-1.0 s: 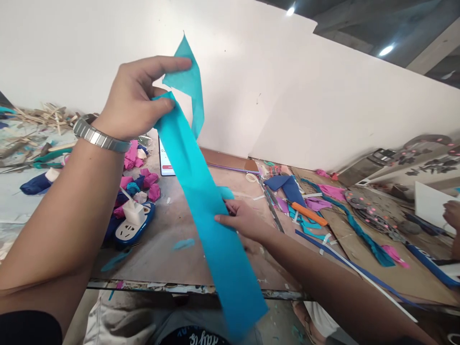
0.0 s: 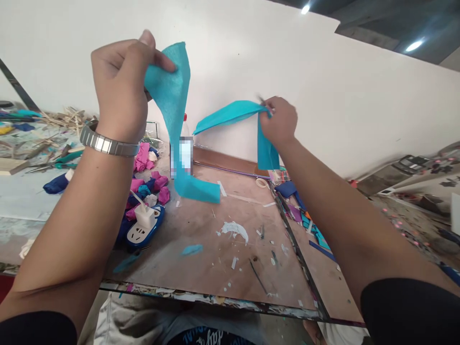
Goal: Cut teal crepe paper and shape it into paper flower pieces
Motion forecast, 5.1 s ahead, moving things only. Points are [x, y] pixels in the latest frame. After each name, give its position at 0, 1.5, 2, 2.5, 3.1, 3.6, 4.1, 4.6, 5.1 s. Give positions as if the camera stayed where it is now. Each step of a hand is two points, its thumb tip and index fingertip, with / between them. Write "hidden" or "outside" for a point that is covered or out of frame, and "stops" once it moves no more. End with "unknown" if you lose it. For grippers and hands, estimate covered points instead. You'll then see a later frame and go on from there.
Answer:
teal crepe paper strip with pointed end: [176, 139] [142, 189] [167, 202] [177, 206] [177, 201] [175, 201] [174, 203] [173, 198] [175, 204]
straight teal crepe paper strip: [252, 107] [226, 163] stops
pink thread snips: [266, 104] [235, 185] stops
right hand: [265, 113]/[261, 109] [217, 201]/[216, 203] [247, 233]/[246, 235] [246, 223]/[245, 217] [247, 224]/[244, 209] [245, 221]/[248, 220] [245, 220]/[246, 219] [248, 218]/[247, 218] [244, 218]/[246, 218]

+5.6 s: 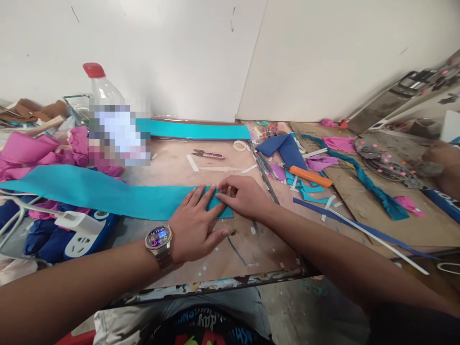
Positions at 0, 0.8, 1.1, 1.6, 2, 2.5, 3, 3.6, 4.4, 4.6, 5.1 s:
right hand: [219, 194]/[219, 191] [229, 196]/[214, 195] [231, 196]/[214, 198] [233, 193]/[213, 188] [238, 187]/[229, 194] [239, 186]/[231, 192] [236, 190]/[225, 198] [232, 191]/[218, 196] [232, 196]/[215, 198] stops

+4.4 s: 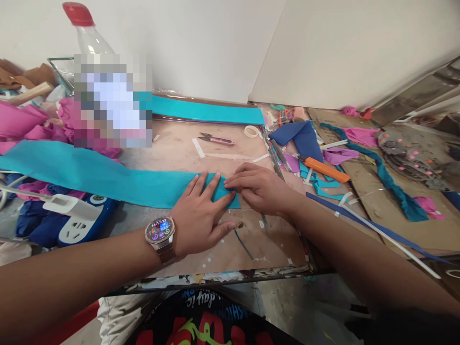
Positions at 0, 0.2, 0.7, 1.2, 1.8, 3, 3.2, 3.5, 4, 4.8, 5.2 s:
left hand: [236, 225]/[235, 193] [236, 225]/[235, 192] [237, 225]/[230, 192] [235, 223]/[224, 186] [235, 222]/[226, 183] [235, 220]/[226, 187] [235, 220]/[227, 186] [232, 224]/[227, 189] stops
right hand: [242, 187]/[223, 188] [241, 186]/[222, 188] [242, 185]/[222, 189] [243, 184]/[224, 188] [243, 185]/[224, 188] [252, 183]/[240, 191] [247, 184]/[225, 186] [246, 186]/[223, 187] [245, 186]/[223, 187] stops

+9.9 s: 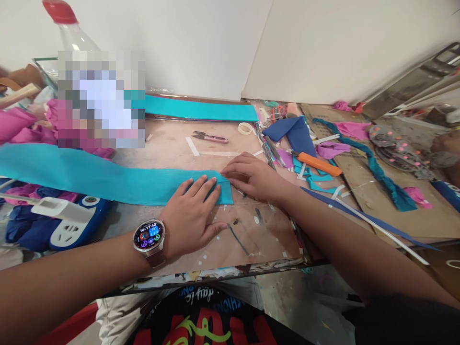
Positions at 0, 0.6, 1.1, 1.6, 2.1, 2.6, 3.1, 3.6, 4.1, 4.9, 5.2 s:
left hand: [229, 223]/[221, 189] [229, 223]/[221, 189] [230, 223]/[221, 190] [229, 223]/[221, 189] [229, 223]/[221, 189] [229, 223]/[221, 189] [229, 223]/[222, 190] [228, 222]/[220, 190] [227, 222]/[221, 192] [227, 220]/[220, 185] [226, 217]/[213, 183]
right hand: [230, 179]/[221, 176] [233, 180]/[219, 182] [232, 184]/[214, 182] [233, 184]/[214, 181] [230, 177]/[215, 174] [226, 179]/[216, 178] [224, 180]/[214, 180] [223, 182]/[213, 181] [223, 182]/[213, 182] stops

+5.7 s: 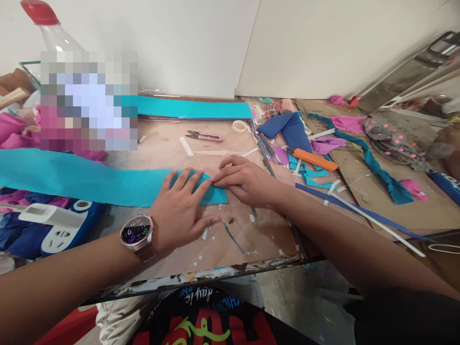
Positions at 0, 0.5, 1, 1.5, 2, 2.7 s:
right hand: [225, 182]/[212, 189] [236, 184]/[229, 195] [235, 183]/[224, 190] [226, 185]/[218, 189] stops

